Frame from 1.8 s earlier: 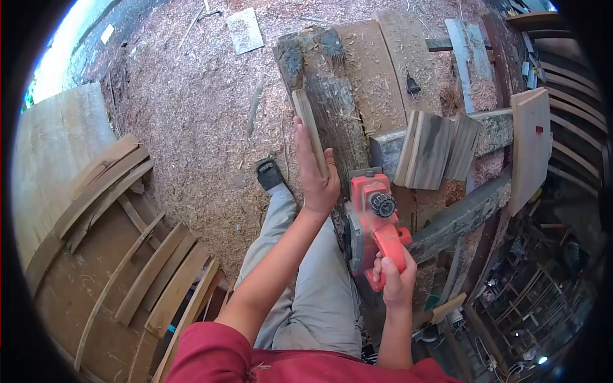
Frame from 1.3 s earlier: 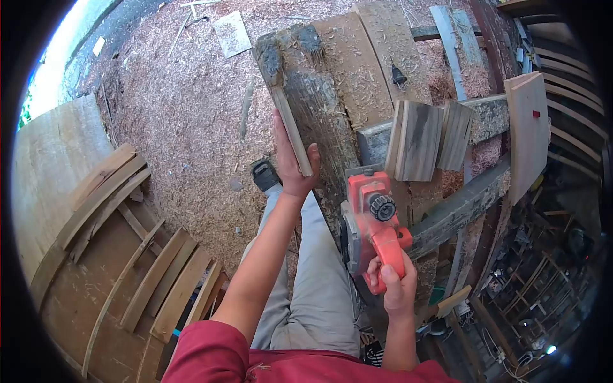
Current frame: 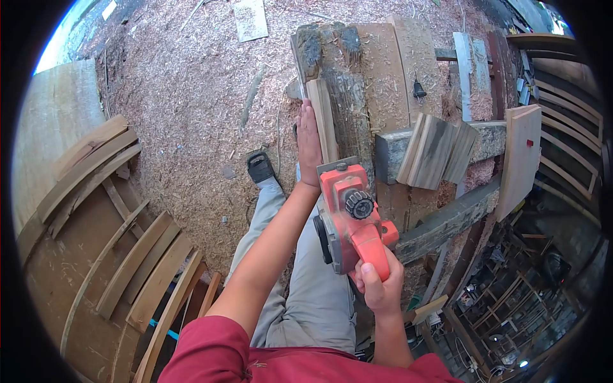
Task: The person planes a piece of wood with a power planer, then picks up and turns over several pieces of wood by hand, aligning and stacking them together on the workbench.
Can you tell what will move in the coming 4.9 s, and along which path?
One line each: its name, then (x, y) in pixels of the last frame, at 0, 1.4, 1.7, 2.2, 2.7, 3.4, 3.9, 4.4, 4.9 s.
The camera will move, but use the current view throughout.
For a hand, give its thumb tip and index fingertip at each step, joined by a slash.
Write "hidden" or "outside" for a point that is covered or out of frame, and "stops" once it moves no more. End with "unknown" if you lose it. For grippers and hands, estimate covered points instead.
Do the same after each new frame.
orange power planer: (352, 216) (354, 186) (353, 180) (353, 170) (351, 156) (348, 139) (347, 129) (346, 121) (344, 110)
small light-brown wooden board: (323, 123) (322, 117) (324, 117) (324, 110) (322, 100) (319, 93) (317, 91) hidden hidden
left hand: (330, 135)/(307, 105) (339, 138)/(307, 105) (335, 136)/(310, 108) (336, 136)/(311, 109) (340, 137)/(309, 108) stops
right hand: (364, 262)/(360, 255) (361, 236)/(358, 232) (361, 230)/(358, 226) (362, 220)/(359, 216) (362, 206)/(356, 200) (361, 186)/(356, 184) (360, 176)/(355, 174) (360, 167)/(354, 165) (359, 153)/(355, 153)

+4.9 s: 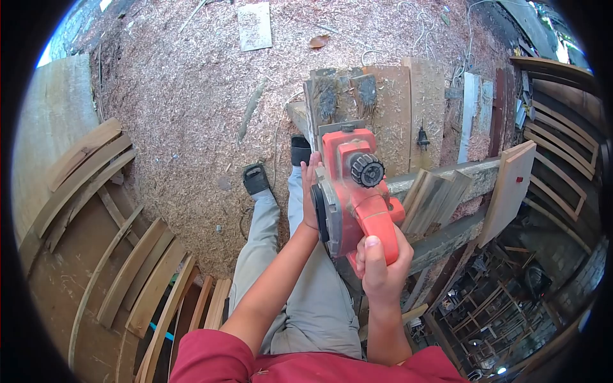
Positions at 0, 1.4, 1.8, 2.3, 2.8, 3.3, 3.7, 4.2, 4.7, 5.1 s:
orange power planer: (357, 190) (359, 150) (358, 137) (373, 105) (411, 200) (378, 248) (364, 251) (360, 248) stops
small light-brown wooden board: hidden hidden hidden (333, 187) (332, 179) (305, 160) (318, 188) (325, 193) (327, 186) (330, 182)
right hand: (367, 238)/(362, 229) (377, 194)/(367, 191) (380, 178)/(370, 175) (413, 122)/(390, 134) (439, 229)/(423, 223) (384, 281)/(379, 279) (364, 279)/(365, 276) (362, 274)/(362, 271) (363, 270)/(363, 266) (363, 270)/(363, 265)

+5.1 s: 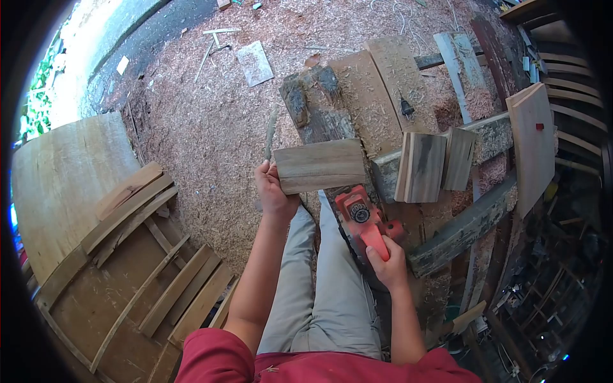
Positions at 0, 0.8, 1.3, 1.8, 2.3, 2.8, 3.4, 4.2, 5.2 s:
small light-brown wooden board: (320, 166) (318, 162) (323, 156) (330, 159) (332, 151) (323, 152) (325, 152) hidden hidden
small dark-streaked wooden board: (425, 168) (425, 168) (425, 168) (425, 168) (425, 168) (425, 168) (424, 170) (318, 153) (314, 150)
left hand: (260, 161)/(289, 154) (271, 162)/(290, 155) (313, 186)/(304, 169) (320, 195)/(310, 175) (324, 187)/(310, 154) (309, 186)/(302, 161) (309, 178)/(306, 161) (288, 165)/(291, 151) (286, 149)/(282, 134)
right hand: (369, 247)/(372, 244) (368, 247)/(371, 246) (368, 247)/(371, 246) (389, 218)/(393, 211) (352, 165)/(356, 149) (353, 164)/(347, 148) (393, 182)/(404, 166) (312, 178)/(326, 147) (312, 173)/(324, 142)

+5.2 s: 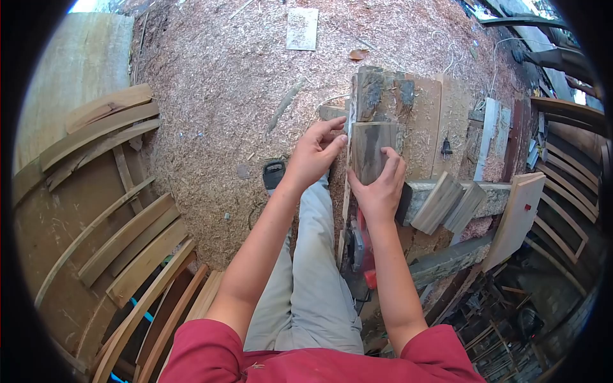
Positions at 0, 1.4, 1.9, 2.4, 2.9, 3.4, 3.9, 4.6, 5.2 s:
small dark-streaked wooden board: (374, 153) (370, 163) (373, 163) (377, 160) (381, 159) (378, 160) (374, 160) (360, 158) (368, 161)
left hand: (344, 138)/(343, 120) (362, 135)/(359, 122) (362, 134)/(349, 127) (362, 136)/(349, 140) (360, 136)/(348, 139) (360, 135)/(349, 138) (361, 135)/(349, 139) (358, 135)/(350, 128) (365, 144)/(401, 139)
right hand: (353, 172)/(384, 150) (359, 189)/(387, 149) (357, 191)/(384, 150) (354, 200)/(382, 151) (351, 196)/(383, 151) (349, 197)/(382, 152) (352, 198)/(383, 152) (384, 177)/(395, 164) (385, 178)/(395, 165)

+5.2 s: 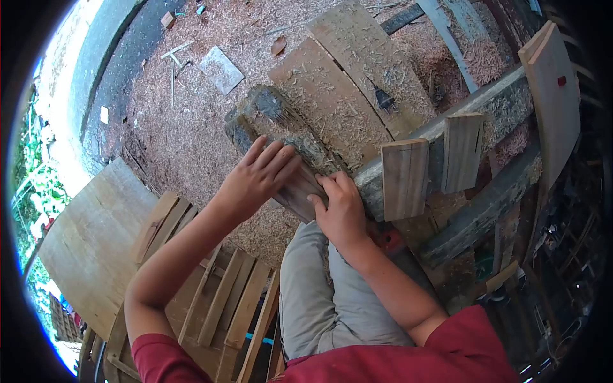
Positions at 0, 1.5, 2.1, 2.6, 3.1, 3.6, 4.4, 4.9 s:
left hand: (271, 187)/(297, 155) (280, 175)/(294, 157) (280, 175)/(294, 157) (280, 177)/(295, 157) (280, 178)/(292, 159) (280, 177)/(291, 159) (263, 192)/(274, 180) (279, 184)/(275, 180)
right hand: (314, 199)/(319, 178) (326, 206)/(335, 194) (327, 204)/(335, 194) (325, 206)/(329, 187) (321, 210)/(318, 195) (296, 221)/(309, 194) (300, 209)/(307, 192) (298, 209)/(307, 191)

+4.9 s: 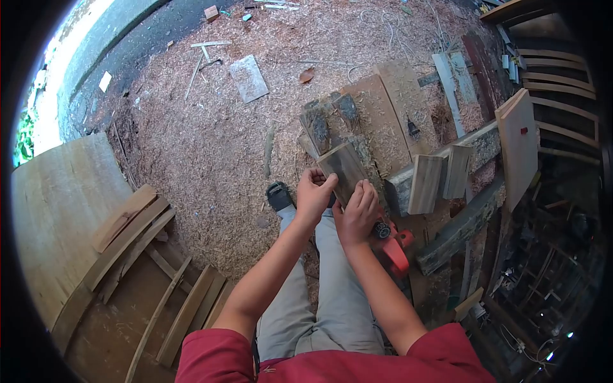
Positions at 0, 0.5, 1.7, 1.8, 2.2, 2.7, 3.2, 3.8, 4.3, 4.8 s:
small light-brown wooden board: hidden (349, 160) (367, 181) (367, 180) (359, 181) (360, 183) (357, 180) (352, 175) (387, 145) (404, 133)
small dark-streaked wooden board: (345, 173) (356, 164) hidden hidden hidden (375, 176) (373, 177) (393, 172) (441, 179) (433, 182)
left hand: (335, 173)/(325, 172) (367, 158)/(348, 163) (346, 172)/(349, 167) (348, 170)/(349, 168) (342, 169)/(343, 168) (343, 172)/(346, 173) (350, 180)/(337, 170) (334, 174)/(329, 168) (375, 142)/(365, 132) (402, 162)/(402, 150)
right hand: (341, 201)/(362, 181) (356, 189)/(376, 172) (391, 184)/(372, 185) (392, 180)/(374, 183) (380, 186)/(368, 184) (374, 196)/(373, 187) (371, 194)/(373, 188) (407, 184)/(401, 183) (457, 192)/(448, 185) (443, 198)/(455, 186)

